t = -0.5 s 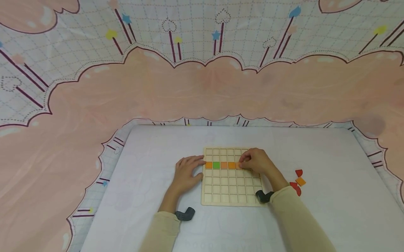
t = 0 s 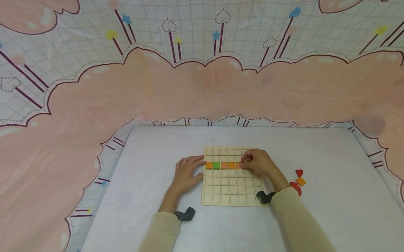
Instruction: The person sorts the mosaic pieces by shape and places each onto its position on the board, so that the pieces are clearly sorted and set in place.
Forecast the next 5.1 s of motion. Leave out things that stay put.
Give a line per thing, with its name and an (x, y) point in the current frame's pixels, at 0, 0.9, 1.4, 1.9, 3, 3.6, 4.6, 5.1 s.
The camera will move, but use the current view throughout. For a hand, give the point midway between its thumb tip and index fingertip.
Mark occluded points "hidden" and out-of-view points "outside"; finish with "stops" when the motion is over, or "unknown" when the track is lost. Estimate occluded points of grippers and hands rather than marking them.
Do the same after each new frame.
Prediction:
green square tile: (285, 185) (285, 185) (285, 185) (285, 185) (284, 181) (273, 174) (247, 167) (247, 166)
right hand: (237, 164) (238, 165) (252, 162) (270, 174) (279, 182) (270, 175) (244, 167) (244, 166)

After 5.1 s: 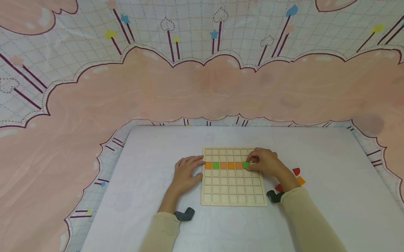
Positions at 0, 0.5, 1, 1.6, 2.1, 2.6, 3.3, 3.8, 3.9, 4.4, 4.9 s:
right hand: (243, 165) (244, 165) (244, 164) (245, 164) (260, 161) (284, 167) (295, 176) (294, 179) stops

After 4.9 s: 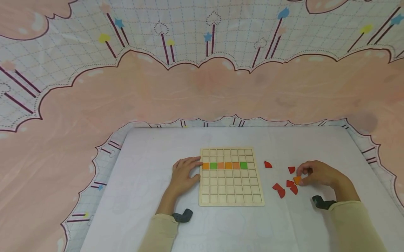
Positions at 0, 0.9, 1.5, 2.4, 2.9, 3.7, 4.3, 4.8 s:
orange square tile: (297, 180) (295, 177) (271, 167) (251, 165) stops
right hand: (293, 180) (292, 177) (269, 166) (248, 163) (248, 164) (248, 165) (253, 162) (264, 163)

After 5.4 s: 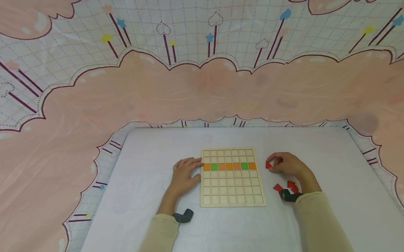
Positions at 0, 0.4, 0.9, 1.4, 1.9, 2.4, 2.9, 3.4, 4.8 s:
red quarter-circle tile: (268, 165) (268, 166) (261, 166) (239, 166) (218, 169) (208, 173) stops
right hand: (263, 166) (263, 167) (256, 167) (234, 166) (213, 170) (204, 172) (203, 173) (203, 174) (224, 170)

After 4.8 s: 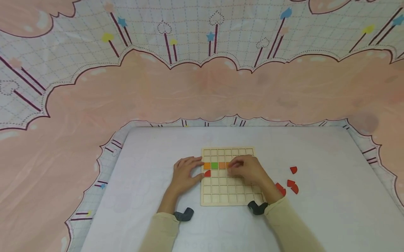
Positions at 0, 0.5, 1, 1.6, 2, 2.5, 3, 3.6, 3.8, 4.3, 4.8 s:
red quarter-circle tile: (294, 169) hidden hidden (293, 169) (294, 169) (294, 171) (288, 169) (270, 166) (263, 166) (244, 169) (227, 172)
right hand: (224, 169) (253, 166) (278, 166) (290, 169) (290, 170) (290, 173) (285, 171) (264, 168) (257, 166) (242, 167) (225, 170)

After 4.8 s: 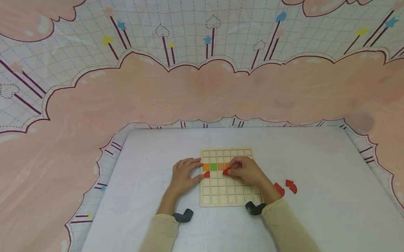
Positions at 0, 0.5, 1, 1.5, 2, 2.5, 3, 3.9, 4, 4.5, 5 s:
red quarter-circle tile: (226, 172) (215, 173) stops
right hand: (224, 170) (212, 171) (212, 173) (213, 173) (213, 173) (220, 174) (241, 172) (277, 179) (279, 180) (282, 183) (282, 177)

